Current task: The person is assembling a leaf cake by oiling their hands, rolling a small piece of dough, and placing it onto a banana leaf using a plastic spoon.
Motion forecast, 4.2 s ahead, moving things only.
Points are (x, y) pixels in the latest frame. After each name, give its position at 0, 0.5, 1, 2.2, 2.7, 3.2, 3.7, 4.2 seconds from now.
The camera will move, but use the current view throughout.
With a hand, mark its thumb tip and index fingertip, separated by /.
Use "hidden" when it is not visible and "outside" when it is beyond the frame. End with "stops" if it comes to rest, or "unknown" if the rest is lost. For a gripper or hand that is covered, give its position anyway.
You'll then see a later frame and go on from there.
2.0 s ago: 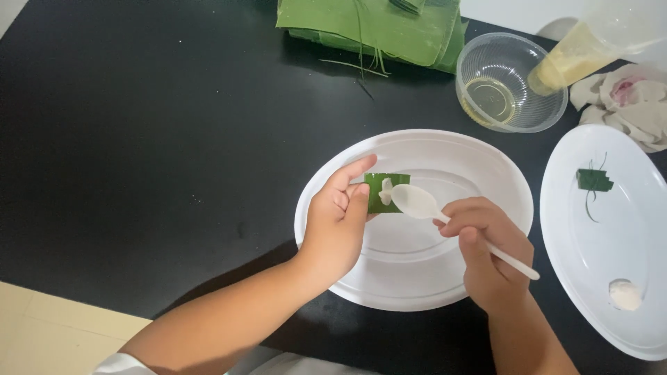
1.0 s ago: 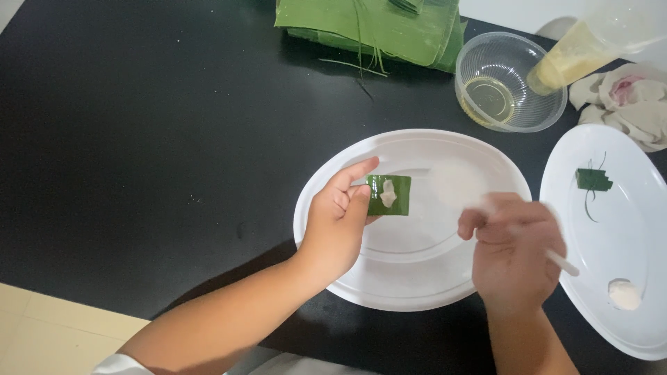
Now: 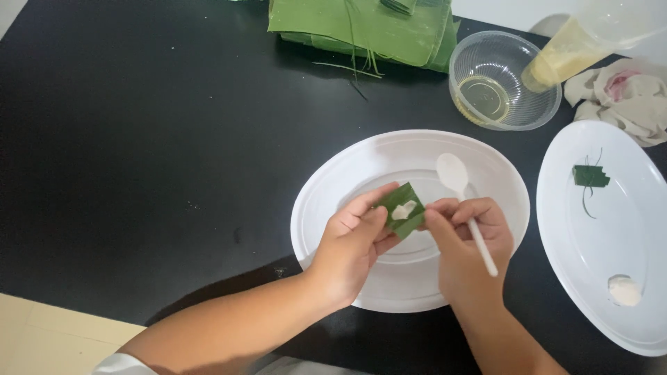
white plastic spoon: (466, 208) (550, 214) (486, 223) (506, 216) (502, 214) (481, 222) (481, 227) (485, 219)
banana leaf square with white dough: (402, 211) (400, 217) (403, 230) (406, 237) (407, 238) (409, 243) (412, 248) (417, 254)
left hand: (381, 209)/(397, 185) (379, 208)/(397, 185) (386, 215)/(404, 189) (391, 223)/(410, 197) (390, 223)/(411, 198) (394, 227)/(415, 204) (395, 229)/(419, 206) (397, 235)/(423, 207)
right hand: (430, 212)/(458, 219) (573, 217)/(539, 184) (464, 220)/(497, 215) (485, 214)/(512, 207) (485, 213)/(496, 205) (466, 224)/(462, 220) (472, 231)/(441, 237) (479, 224)/(452, 229)

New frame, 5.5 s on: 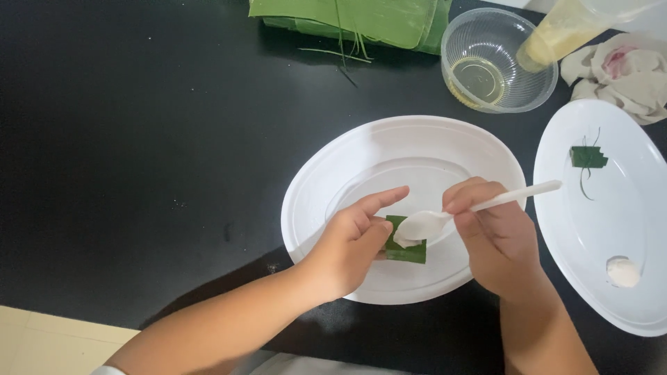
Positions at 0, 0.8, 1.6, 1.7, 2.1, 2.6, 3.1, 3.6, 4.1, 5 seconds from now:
white plastic spoon: (473, 207) (484, 202) (489, 204) (483, 206) (485, 209) (444, 238) (436, 249) (438, 251) (448, 247) (444, 242)
banana leaf square with white dough: (405, 240) (405, 236) (405, 237) (406, 238) (396, 224) (382, 205) stops
left hand: (383, 223)/(406, 189) (382, 220)/(404, 187) (383, 220)/(404, 188) (383, 221)/(404, 188) (375, 211)/(390, 179) (362, 198)/(371, 163) stops
right hand: (467, 206)/(452, 211) (477, 201)/(463, 207) (480, 204)/(466, 208) (477, 206)/(463, 211) (475, 215)/(465, 207) (432, 236)/(423, 231) (417, 246)/(415, 242) (419, 250)/(417, 242) (430, 245)/(426, 240) (427, 242)/(424, 235)

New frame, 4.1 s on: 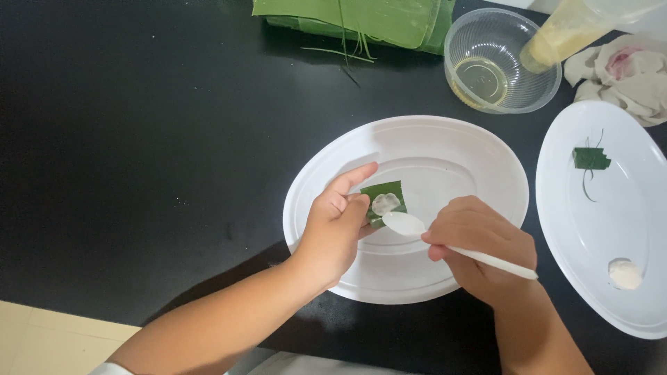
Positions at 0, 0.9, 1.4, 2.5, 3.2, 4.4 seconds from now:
white plastic spoon: (450, 247) (446, 242) (453, 249) (452, 231) (465, 228) (471, 216)
left hand: (363, 200)/(375, 165) (361, 195)/(373, 162) (361, 197)/(374, 163) (365, 203)/(381, 167) (356, 195)/(372, 161) (367, 204)/(389, 170)
right hand: (432, 245)/(428, 239) (429, 241)/(426, 234) (432, 246)/(428, 238) (446, 233)/(429, 225) (456, 226)/(441, 219) (472, 212)/(454, 213)

